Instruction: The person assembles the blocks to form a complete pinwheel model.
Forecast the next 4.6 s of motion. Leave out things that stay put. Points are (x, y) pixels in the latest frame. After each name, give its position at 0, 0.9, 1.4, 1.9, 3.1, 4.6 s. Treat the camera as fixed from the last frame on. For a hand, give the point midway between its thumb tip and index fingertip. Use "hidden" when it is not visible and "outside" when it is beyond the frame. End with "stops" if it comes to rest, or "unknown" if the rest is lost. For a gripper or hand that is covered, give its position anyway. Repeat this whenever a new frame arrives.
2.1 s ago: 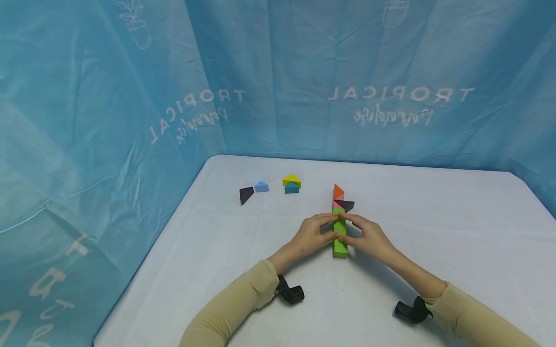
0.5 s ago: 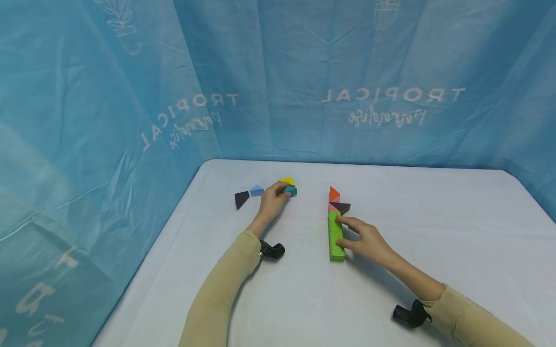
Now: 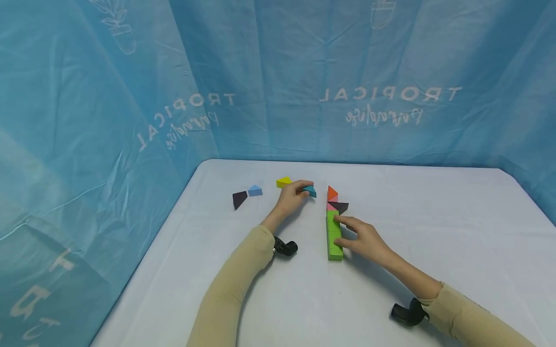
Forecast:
teal triangular block: (309, 191) (320, 196) stops
yellow triangular block: (284, 181) (284, 181) (284, 181) (284, 181) (289, 180) (302, 181)
left hand: (305, 188) (312, 193) (315, 191) (315, 189) (281, 177) (295, 178)

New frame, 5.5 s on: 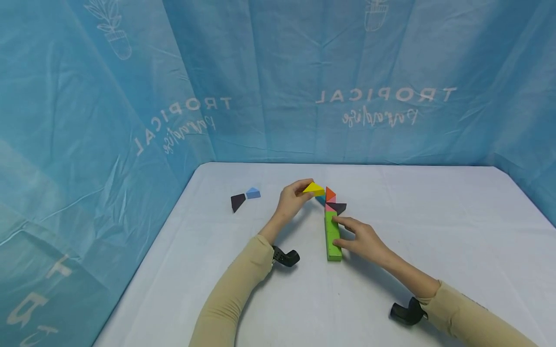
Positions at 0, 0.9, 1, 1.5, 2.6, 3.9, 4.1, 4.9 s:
left hand: (307, 186) (307, 193) (307, 194) (307, 194) (303, 189) (250, 186) stops

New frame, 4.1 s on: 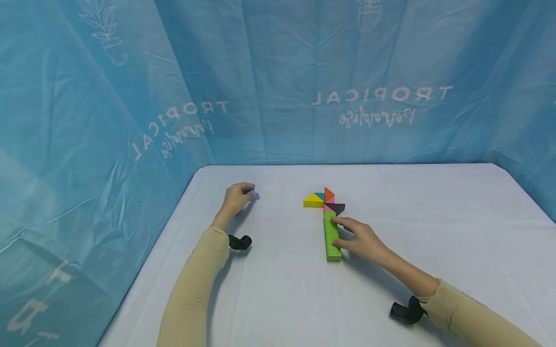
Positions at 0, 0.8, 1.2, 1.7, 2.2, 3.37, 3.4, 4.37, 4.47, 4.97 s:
light blue triangular block: (255, 196) (255, 196) (252, 195) (252, 188) (269, 180) (312, 201) (312, 202) (312, 209) (313, 208) (317, 207)
left hand: (249, 190) (247, 189) (247, 192) (247, 186) (264, 179) (305, 199) (305, 200) (305, 208) stops

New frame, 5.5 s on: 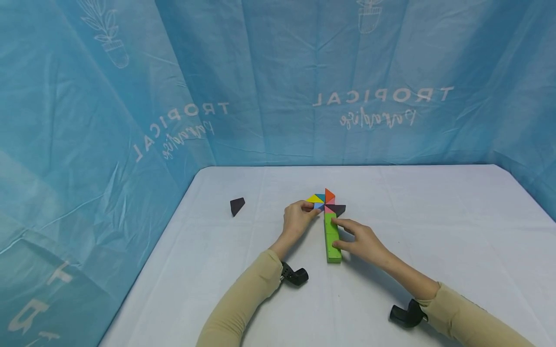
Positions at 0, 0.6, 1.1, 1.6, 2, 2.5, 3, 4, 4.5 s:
dark purple triangular block: (237, 205) (237, 205) (237, 205) (237, 205) (237, 203) (237, 204) (238, 204) (233, 197) (237, 191)
left hand: (311, 208) (291, 191) (244, 179) (228, 191) (229, 198) (228, 203) (230, 205) (227, 199) (231, 193)

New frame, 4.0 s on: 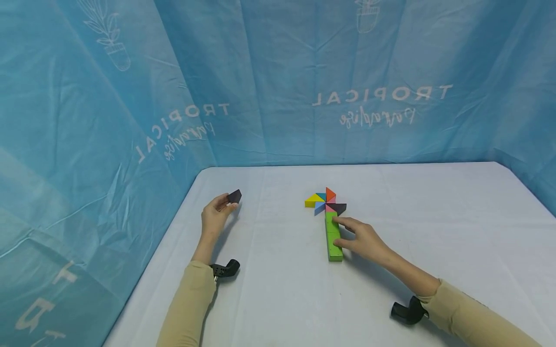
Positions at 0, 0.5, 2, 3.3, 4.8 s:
dark purple triangular block: (235, 197) (238, 191) (285, 191) (315, 210) hidden
left hand: (228, 199) (233, 193) (278, 193) (309, 213) unknown

